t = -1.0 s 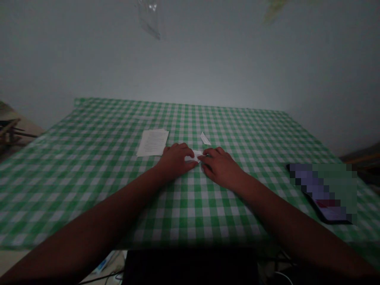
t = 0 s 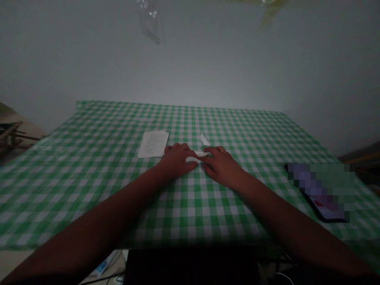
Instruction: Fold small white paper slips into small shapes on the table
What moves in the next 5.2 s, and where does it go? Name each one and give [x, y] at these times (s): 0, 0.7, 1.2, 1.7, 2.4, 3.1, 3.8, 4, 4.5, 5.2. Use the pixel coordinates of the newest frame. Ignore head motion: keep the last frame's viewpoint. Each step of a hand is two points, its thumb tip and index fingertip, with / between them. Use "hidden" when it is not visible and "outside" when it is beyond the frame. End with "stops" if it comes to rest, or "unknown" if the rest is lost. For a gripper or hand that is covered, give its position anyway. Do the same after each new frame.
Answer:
left hand: [195, 164]/[197, 159] [211, 134]/[210, 136] outside/[292, 283] [225, 213]/[215, 209] [192, 160]/[195, 155] [189, 162]/[193, 157] [194, 163]/[195, 156] [195, 164]/[195, 156] [192, 162]/[192, 152] [191, 164]/[194, 156]

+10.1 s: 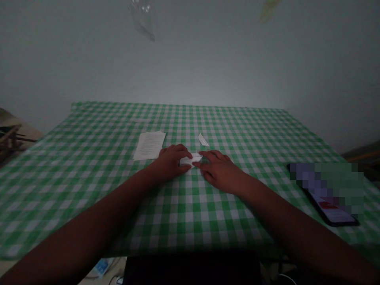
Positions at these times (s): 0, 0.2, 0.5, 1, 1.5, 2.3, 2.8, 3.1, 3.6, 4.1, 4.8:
right hand: [204, 172]/[194, 165] [203, 172]/[194, 165] [203, 172]/[194, 165] [202, 171]/[193, 162] [202, 172]/[192, 165] [202, 172]/[192, 165] [202, 172]/[193, 165] [202, 172]/[193, 164] [202, 173]/[193, 166] [198, 167]/[194, 164] [192, 167]/[193, 161]

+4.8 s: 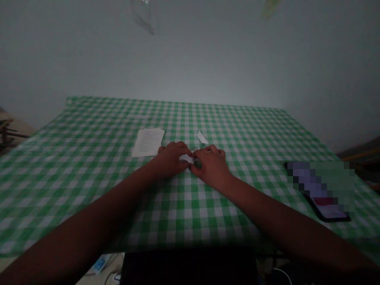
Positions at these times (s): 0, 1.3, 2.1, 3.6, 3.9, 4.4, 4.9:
small white paper slip: [188, 159] [189, 159] [190, 157] [195, 163] [194, 164] [196, 163] [197, 162]
left hand: [186, 163]/[192, 157] [191, 165]/[193, 157] [191, 164]/[192, 156] [194, 172]/[196, 164] stops
right hand: [191, 164]/[192, 159] [205, 167]/[195, 158] [203, 169]/[193, 161] [200, 167]/[203, 163] [200, 167]/[206, 164] [206, 161]/[211, 160] [208, 159]/[213, 159]

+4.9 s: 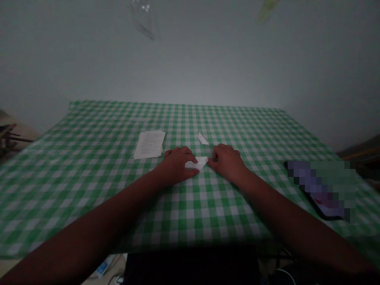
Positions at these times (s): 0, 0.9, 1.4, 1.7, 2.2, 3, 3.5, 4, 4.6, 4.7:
left hand: [197, 173]/[197, 164] [191, 171]/[197, 164] [189, 171]/[196, 165] [186, 175]/[194, 164] [187, 170]/[194, 167] [182, 172]/[194, 167] [186, 167]/[194, 168] [191, 166]/[190, 168] [194, 167]/[192, 166] [194, 167]/[192, 166]
right hand: [209, 160]/[214, 160] [201, 168]/[207, 169] [209, 159]/[214, 161] [209, 158]/[207, 159] [206, 169]/[196, 169] [204, 171]/[196, 170] [204, 171]/[196, 170] [206, 174]/[195, 176] [209, 175]/[196, 179] [209, 175]/[196, 179]

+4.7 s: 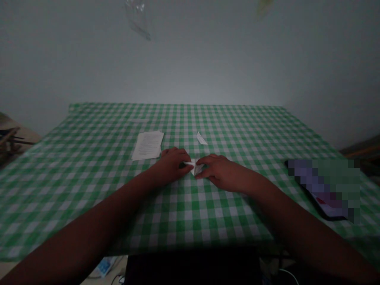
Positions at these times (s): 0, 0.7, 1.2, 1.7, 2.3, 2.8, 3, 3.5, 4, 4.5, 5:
right hand: [207, 176]/[195, 180] [207, 175]/[193, 174] [208, 175]/[194, 174] [209, 174]/[195, 175] [207, 178]/[192, 178] [207, 176]/[193, 176] [208, 173]/[194, 172] [205, 170]/[192, 166] [205, 167]/[194, 166] [203, 168]/[192, 165] [206, 167]/[194, 168]

